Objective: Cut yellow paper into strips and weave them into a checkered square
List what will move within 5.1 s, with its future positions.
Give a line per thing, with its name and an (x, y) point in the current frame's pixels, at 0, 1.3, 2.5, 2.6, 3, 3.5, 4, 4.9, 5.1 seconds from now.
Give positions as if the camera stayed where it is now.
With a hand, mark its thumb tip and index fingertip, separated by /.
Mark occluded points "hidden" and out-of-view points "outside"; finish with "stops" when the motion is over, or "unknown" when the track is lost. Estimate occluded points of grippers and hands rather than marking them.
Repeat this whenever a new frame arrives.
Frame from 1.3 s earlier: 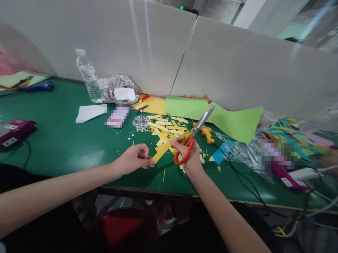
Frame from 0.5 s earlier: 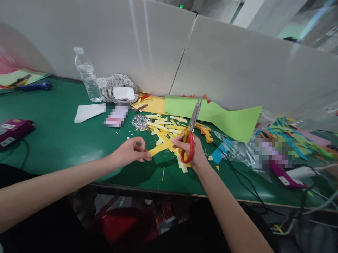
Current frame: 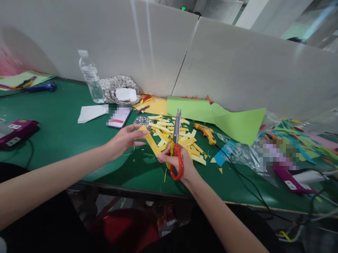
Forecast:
red and yellow scissors: (175, 143) (174, 143) (163, 149) stops
golden yellow paper strip: (152, 142) (151, 139) (144, 129) (144, 129) (143, 129) (142, 128) (142, 127) (145, 132) (145, 132)
left hand: (148, 133)/(145, 129) (152, 144)/(150, 142) (146, 131)/(142, 132) (146, 130)/(142, 132) (146, 130)/(141, 132) (145, 129)/(141, 131) (146, 129)/(141, 131) (149, 134)/(144, 135) (149, 134)/(144, 135)
right hand: (158, 156)/(169, 150) (154, 155)/(166, 152) (148, 162)/(163, 149) (148, 162)/(163, 148) (148, 162)/(163, 149) (150, 160)/(165, 157) (151, 159)/(168, 159) stops

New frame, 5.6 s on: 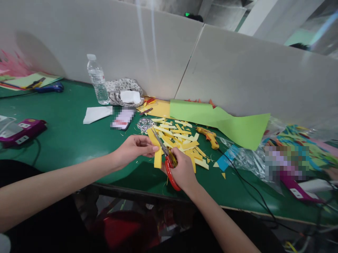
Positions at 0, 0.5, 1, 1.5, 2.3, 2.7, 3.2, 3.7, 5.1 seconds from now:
golden yellow paper strip: (156, 147) (153, 139) (157, 146) (156, 145) (157, 145) (158, 141) (155, 144) (156, 145) (156, 148)
left hand: (158, 149)/(157, 147) (155, 141)/(152, 141) (158, 147)/(154, 147) (157, 146)/(154, 146) (158, 145)/(154, 145) (158, 144)/(155, 141) (154, 136)/(150, 137) (154, 137)/(151, 138) (155, 140)/(150, 141)
right hand: (161, 162)/(171, 160) (154, 164)/(167, 156) (156, 164)/(168, 157) (153, 166)/(167, 155) (155, 163)/(170, 161) (156, 160)/(172, 161) (156, 162)/(170, 160) (156, 161)/(170, 162) (159, 160)/(168, 160)

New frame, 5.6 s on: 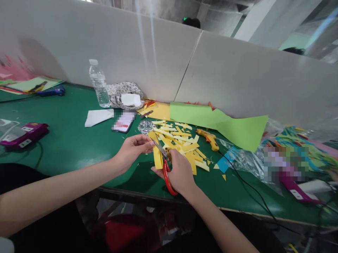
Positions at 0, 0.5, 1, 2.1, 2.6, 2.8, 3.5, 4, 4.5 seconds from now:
red and yellow scissors: (164, 155) (165, 155) (165, 154) (175, 148) (169, 152) (165, 153) (166, 154) (166, 154) (185, 147)
golden yellow paper strip: (157, 151) (159, 154) (156, 152) (161, 147) (162, 146) (159, 147) (159, 149) (159, 149) (155, 147)
right hand: (155, 165)/(167, 159) (156, 165)/(169, 163) (156, 164)/(170, 164) (165, 157)/(177, 158) (159, 161)/(171, 155) (156, 164)/(169, 156) (156, 163)/(170, 160) (155, 164)/(172, 163) (168, 152)/(177, 155)

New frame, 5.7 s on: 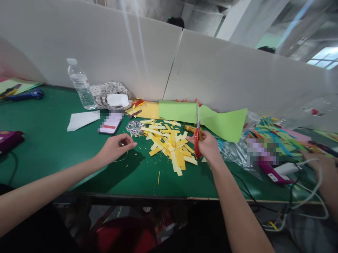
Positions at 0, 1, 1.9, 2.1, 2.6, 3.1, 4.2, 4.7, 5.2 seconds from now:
red and yellow scissors: (198, 129) (205, 149) stops
golden yellow paper strip: (191, 130) (241, 154) (241, 154) (241, 154) (224, 152) (187, 152) (175, 152) (177, 143) (181, 146)
pale yellow paper strip: hidden hidden (165, 131) (152, 136) (152, 139) (159, 154) (157, 144) (166, 142) (167, 144)
left hand: (137, 144)/(133, 146) (137, 149)/(132, 152) (163, 139)/(159, 139) (162, 143)/(158, 142) (158, 141)/(155, 137) (164, 150)/(164, 148) (163, 148)/(160, 149) (164, 149)/(163, 142) (163, 148)/(159, 144)
right hand: (188, 136)/(193, 136) (194, 161)/(198, 161) (167, 141)/(168, 144) (155, 149)/(157, 150) (232, 158)/(229, 153) (182, 144)/(180, 145) (165, 146)/(169, 147) (177, 135)/(180, 138) (179, 136)/(183, 135)

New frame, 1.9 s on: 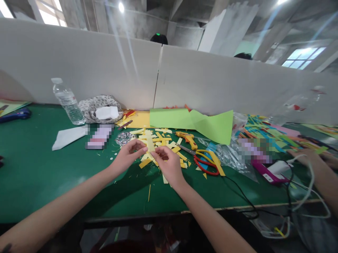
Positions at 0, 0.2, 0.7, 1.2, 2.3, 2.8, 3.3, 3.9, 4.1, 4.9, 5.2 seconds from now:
golden yellow paper strip: (217, 162) (217, 162) (214, 157) (168, 163) (151, 165) (156, 154) (160, 158) (159, 160) (154, 166) (153, 158) (150, 160)
pale yellow paper strip: (150, 141) (138, 147) (139, 150) (147, 166) (143, 155) (153, 152) (154, 154) (154, 155) (153, 153) (147, 151) (151, 151)
left hand: (149, 149)/(146, 149) (147, 154)/(145, 153) (144, 152)/(142, 148) (151, 161)/(152, 159) (149, 159)/(148, 160) (151, 160)/(150, 152) (149, 159)/(147, 154) (149, 161)/(147, 154) (147, 159)/(144, 153) (145, 155)/(143, 148) (146, 157)/(144, 148)
right hand: (152, 152)/(154, 154) (141, 161)/(143, 161) (223, 162)/(220, 157) (168, 153)/(167, 154) (151, 157)/(155, 157) (161, 145)/(166, 146) (163, 145)/(168, 144) (161, 149)/(165, 142) (154, 154)/(161, 141) (153, 154)/(163, 153) (152, 163)/(161, 159)

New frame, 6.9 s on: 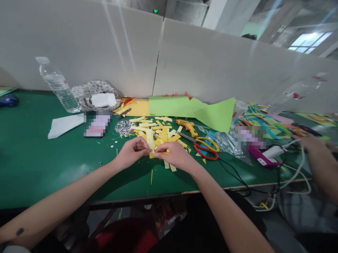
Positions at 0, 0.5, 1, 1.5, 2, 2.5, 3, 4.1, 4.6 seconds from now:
golden yellow paper strip: (160, 153) (161, 150) (161, 143) (161, 146) (160, 152) (162, 145) (186, 150) (165, 147) (163, 146)
pale yellow paper strip: (151, 139) (153, 137) (147, 131) (149, 131) (151, 140) (151, 141) (154, 140) (157, 145) (149, 141)
left hand: (152, 151)/(146, 149) (152, 150)/(145, 146) (148, 141)/(142, 137) (148, 145)/(145, 136) (151, 151)/(148, 147) (148, 151)/(150, 148) (149, 153)/(151, 149) (147, 151)/(157, 151) (144, 151)/(153, 151)
right hand: (154, 154)/(155, 157) (157, 150)/(158, 153) (162, 147)/(171, 150) (169, 132)/(173, 138) (161, 137)/(165, 140) (165, 139)/(167, 135) (174, 129)/(177, 131) (164, 138)/(163, 134) (152, 152)/(155, 137)

